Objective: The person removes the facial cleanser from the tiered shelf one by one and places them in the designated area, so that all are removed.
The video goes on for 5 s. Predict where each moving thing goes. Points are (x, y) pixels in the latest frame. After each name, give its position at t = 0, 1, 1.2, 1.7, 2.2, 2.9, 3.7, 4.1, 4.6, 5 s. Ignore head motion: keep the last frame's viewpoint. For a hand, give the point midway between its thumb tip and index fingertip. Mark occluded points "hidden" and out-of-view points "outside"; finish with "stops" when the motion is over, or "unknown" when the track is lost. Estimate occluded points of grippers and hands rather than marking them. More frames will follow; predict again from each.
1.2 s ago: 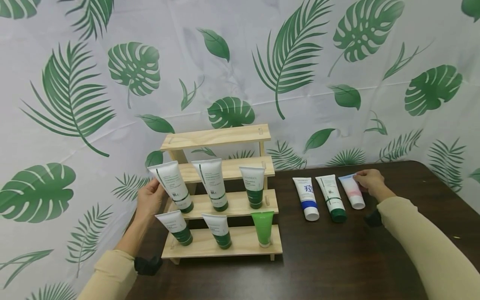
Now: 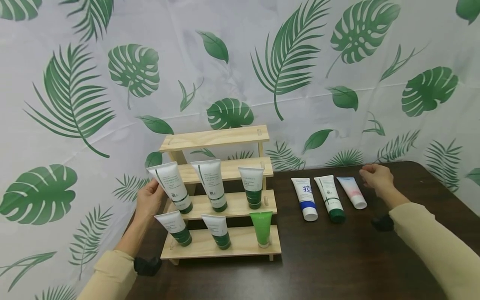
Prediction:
small half-white, half-dark-green tube: (253, 187) (253, 187) (253, 187) (253, 187) (254, 188) (253, 188) (269, 183) (287, 177) (314, 174) (336, 174)
right hand: (363, 170) (303, 162) (291, 165) (268, 172) (260, 175) (261, 179) (278, 172) (297, 165) (325, 162) (347, 161)

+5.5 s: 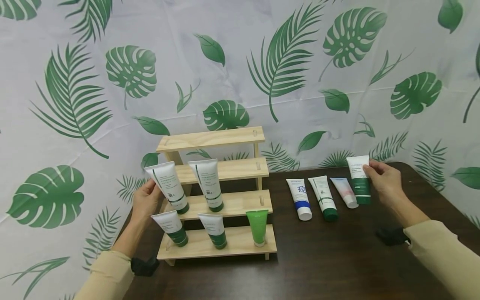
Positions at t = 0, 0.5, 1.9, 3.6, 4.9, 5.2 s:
small half-white, half-dark-green tube: (361, 180) (367, 187) (365, 189) (366, 193) stops
right hand: (367, 164) (374, 174) (370, 180) (375, 176) (249, 162) (232, 167)

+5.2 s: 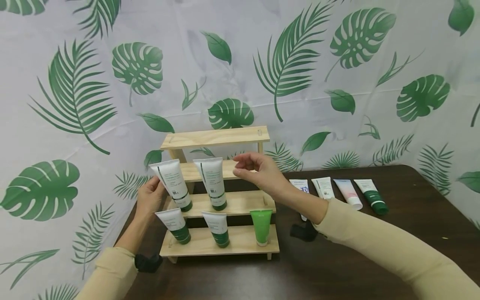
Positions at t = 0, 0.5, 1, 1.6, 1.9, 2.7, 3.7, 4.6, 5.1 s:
large white tube with green stripe and cap: (214, 183) (214, 183) (213, 183) (214, 183) (217, 183) (253, 171) (311, 165) (348, 167) (372, 167)
right hand: (237, 165) (224, 166) (220, 170) (220, 171) (224, 170) (262, 157) (322, 150) (361, 150) (385, 150)

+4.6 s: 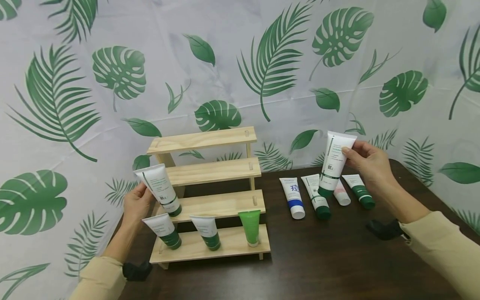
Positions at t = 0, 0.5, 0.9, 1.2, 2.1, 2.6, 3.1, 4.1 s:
large white tube with green stripe and cap: (334, 164) (357, 163) (375, 166) (381, 168) (384, 182) (384, 185) (382, 186) (382, 190)
right hand: (345, 147) (368, 146) (385, 147) (389, 149) (391, 162) (390, 167) (388, 169) (386, 174)

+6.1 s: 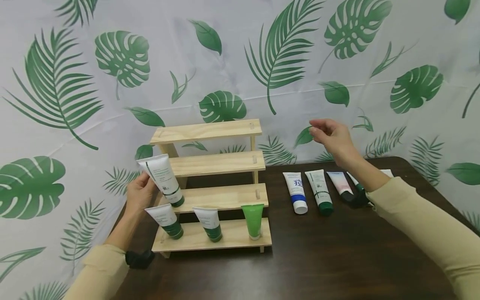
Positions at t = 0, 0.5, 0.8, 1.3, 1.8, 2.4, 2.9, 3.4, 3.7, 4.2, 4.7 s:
large white tube with green stripe and cap: (165, 180) (165, 180) (165, 180) (165, 180) (165, 180) (165, 180) (165, 179) (165, 180) (167, 180) (175, 171) (212, 153)
right hand: (313, 126) (253, 142) (226, 151) (195, 162) (178, 164) (170, 163) (165, 166) (164, 169) (165, 169) (178, 159) (219, 141)

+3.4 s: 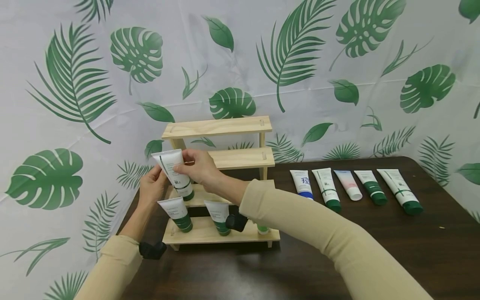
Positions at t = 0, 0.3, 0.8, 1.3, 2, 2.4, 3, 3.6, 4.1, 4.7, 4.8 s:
large white tube with green stripe and cap: (176, 175) (178, 175) (186, 166) (224, 149) (293, 144) (310, 171) (317, 214) (319, 240) (320, 253) (323, 257) (323, 257)
right hand: (177, 164) (178, 163) (191, 153) (232, 137) (304, 134) (320, 156) (323, 195) (320, 218) (320, 230) (322, 234) (322, 234)

